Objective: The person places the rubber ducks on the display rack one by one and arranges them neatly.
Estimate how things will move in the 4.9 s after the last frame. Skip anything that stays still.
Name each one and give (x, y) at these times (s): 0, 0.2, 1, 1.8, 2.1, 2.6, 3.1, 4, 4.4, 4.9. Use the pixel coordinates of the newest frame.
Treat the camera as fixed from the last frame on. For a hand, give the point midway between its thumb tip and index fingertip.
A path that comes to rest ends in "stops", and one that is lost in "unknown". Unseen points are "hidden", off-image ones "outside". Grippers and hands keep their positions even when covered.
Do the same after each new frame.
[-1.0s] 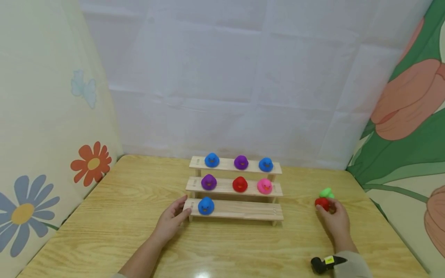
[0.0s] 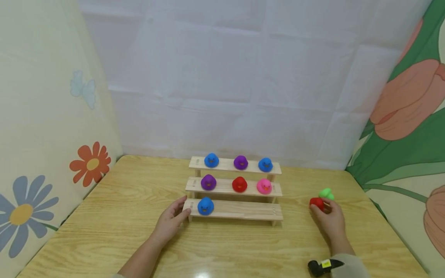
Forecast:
red rubber duck: (317, 203) (314, 203) (300, 202) (277, 207) (269, 209) (255, 209) (245, 209) (239, 209) stops
right hand: (301, 200) (299, 199) (284, 198) (261, 205) (252, 206) (239, 208) (228, 207) (222, 207) (222, 206) (230, 205)

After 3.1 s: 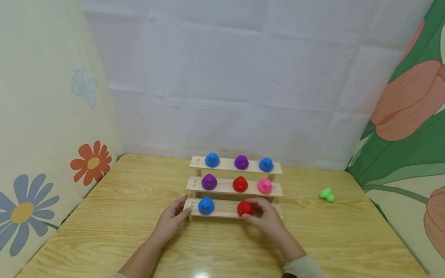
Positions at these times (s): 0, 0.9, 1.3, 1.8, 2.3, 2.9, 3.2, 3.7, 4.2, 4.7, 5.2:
right hand: (229, 207) (223, 206) (222, 206) (230, 204) (245, 203) (268, 198) (282, 196) (302, 193) (310, 192) stops

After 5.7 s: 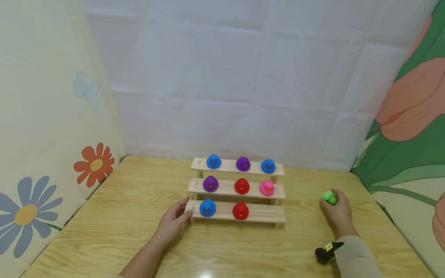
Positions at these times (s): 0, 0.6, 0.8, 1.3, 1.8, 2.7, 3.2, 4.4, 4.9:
green rubber duck: (330, 197) (326, 197) (324, 197) (323, 196) (323, 198) (323, 199) (319, 201) (314, 203) (304, 203)
right hand: (311, 194) (311, 195) (310, 195) (310, 193) (306, 195) (307, 196) (301, 196) (297, 199) (288, 200)

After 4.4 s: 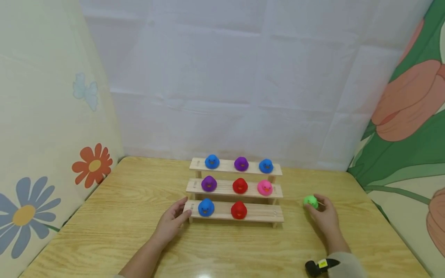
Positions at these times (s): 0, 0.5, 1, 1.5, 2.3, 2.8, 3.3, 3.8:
green rubber duck: (311, 202) (301, 202) (295, 203) (288, 206) (275, 210) (266, 211) stops
right hand: (295, 199) (286, 200) (280, 200) (273, 203) (259, 208) (251, 209) stops

